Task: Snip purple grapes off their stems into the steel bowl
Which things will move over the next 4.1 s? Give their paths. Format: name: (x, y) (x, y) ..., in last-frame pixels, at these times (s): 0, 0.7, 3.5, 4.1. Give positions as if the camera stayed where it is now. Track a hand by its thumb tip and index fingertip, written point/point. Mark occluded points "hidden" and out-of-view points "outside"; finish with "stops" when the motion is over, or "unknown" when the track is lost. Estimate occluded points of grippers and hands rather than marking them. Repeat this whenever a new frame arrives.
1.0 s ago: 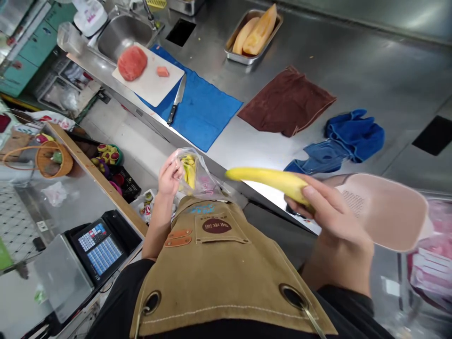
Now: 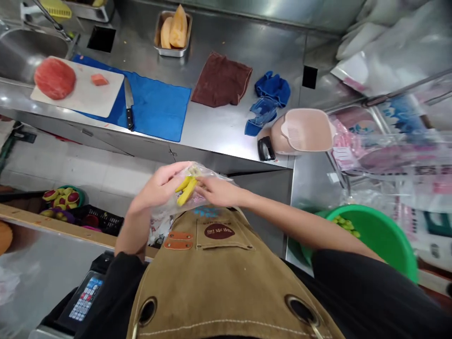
clear plastic bag of fruit: (188, 191) (214, 114) (213, 108) (209, 101)
pair of yellow bananas: (186, 189) (216, 124) hidden hidden
black stapler: (266, 149) (266, 149) hidden (265, 113)
left hand: (191, 174)/(202, 169) (247, 58)/(248, 64) (246, 73)/(244, 81) (246, 62)/(242, 62)

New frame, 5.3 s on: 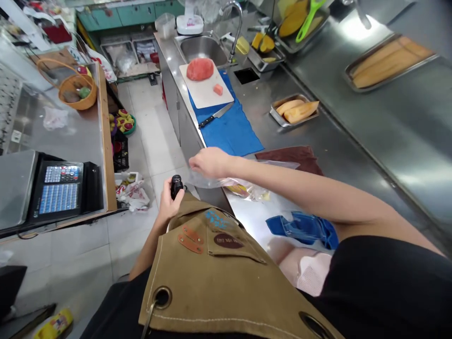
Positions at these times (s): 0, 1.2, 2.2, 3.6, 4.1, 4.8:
clear plastic bag of fruit: (237, 186) (266, 174) hidden (71, 99) stops
black stapler: (177, 186) hidden (115, 87) (76, 96) (80, 86) (78, 60)
white paper receipt: hidden hidden hidden (53, 12) (61, 28) (75, 56)
left hand: (183, 188)/(178, 181) (246, 169)/(242, 162) (118, 84)/(121, 86) (63, 93)/(69, 98) (64, 83)/(71, 88) (59, 56)/(70, 68)
right hand: (196, 167)/(196, 169) (271, 177)/(290, 138) unknown

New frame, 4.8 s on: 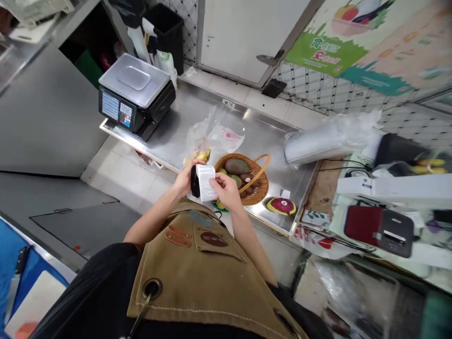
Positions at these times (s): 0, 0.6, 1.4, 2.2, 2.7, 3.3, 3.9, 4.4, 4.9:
clear plastic bag of fruit: (200, 146) (200, 146) (200, 146) (198, 153) (198, 156) (199, 157) (215, 162) stops
black stapler: (195, 181) (183, 180) (217, 163) (197, 119) (191, 136) (197, 140) (89, 130) (35, 125) (19, 74)
white paper receipt: (206, 183) (190, 169) (186, 159) (188, 138) (187, 144) (193, 147) hidden hidden hidden
left hand: (194, 159)/(203, 165) (184, 152)/(193, 156) (189, 148)/(187, 146) (190, 131)/(184, 131) (188, 129)/(186, 136) (194, 136)/(191, 140) (71, 122)/(91, 120) (13, 110)/(17, 112) outside/(8, 84)
right hand: (206, 179)/(206, 181) (190, 169)/(193, 171) (214, 161)/(214, 162) (201, 127)/(194, 120) (196, 139)/(191, 134) (200, 145)/(196, 140) (95, 137)/(77, 129) (41, 130)/(23, 131) (19, 80)/(15, 76)

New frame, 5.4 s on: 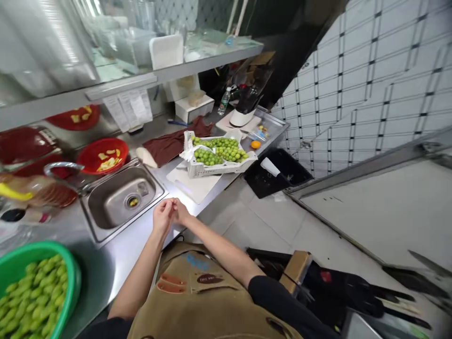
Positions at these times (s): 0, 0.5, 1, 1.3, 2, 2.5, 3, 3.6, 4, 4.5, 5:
left hand: (173, 198)/(174, 201) (286, 163)/(276, 169) (388, 169)/(363, 177) outside outside unknown
right hand: (167, 213)/(166, 208) (281, 181)/(271, 183) (427, 183)/(400, 185) outside outside unknown

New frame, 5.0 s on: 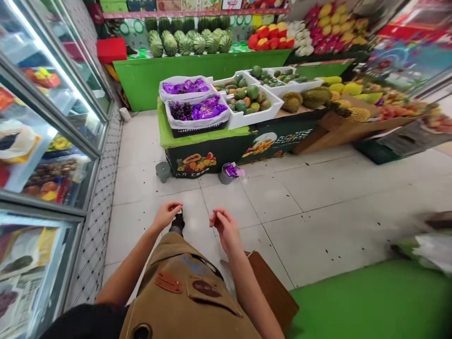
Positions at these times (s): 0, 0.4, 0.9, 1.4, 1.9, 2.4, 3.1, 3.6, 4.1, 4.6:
left hand: (184, 205)/(182, 206) (252, 136)/(257, 134) (229, 114)/(229, 112) (229, 117)/(228, 111) (225, 113)/(227, 111) (227, 109)/(226, 107) (192, 104)/(190, 105) (193, 100)/(190, 101) (193, 106)/(189, 111) (195, 106)/(193, 108)
right hand: (215, 211)/(214, 212) (237, 170)/(237, 176) (234, 132)/(234, 136) (251, 107)/(251, 110) (242, 109)/(241, 114) (238, 106)/(238, 111) (223, 112)/(226, 111) (209, 109)/(208, 105) (226, 112)/(228, 111) (229, 110)/(230, 110)

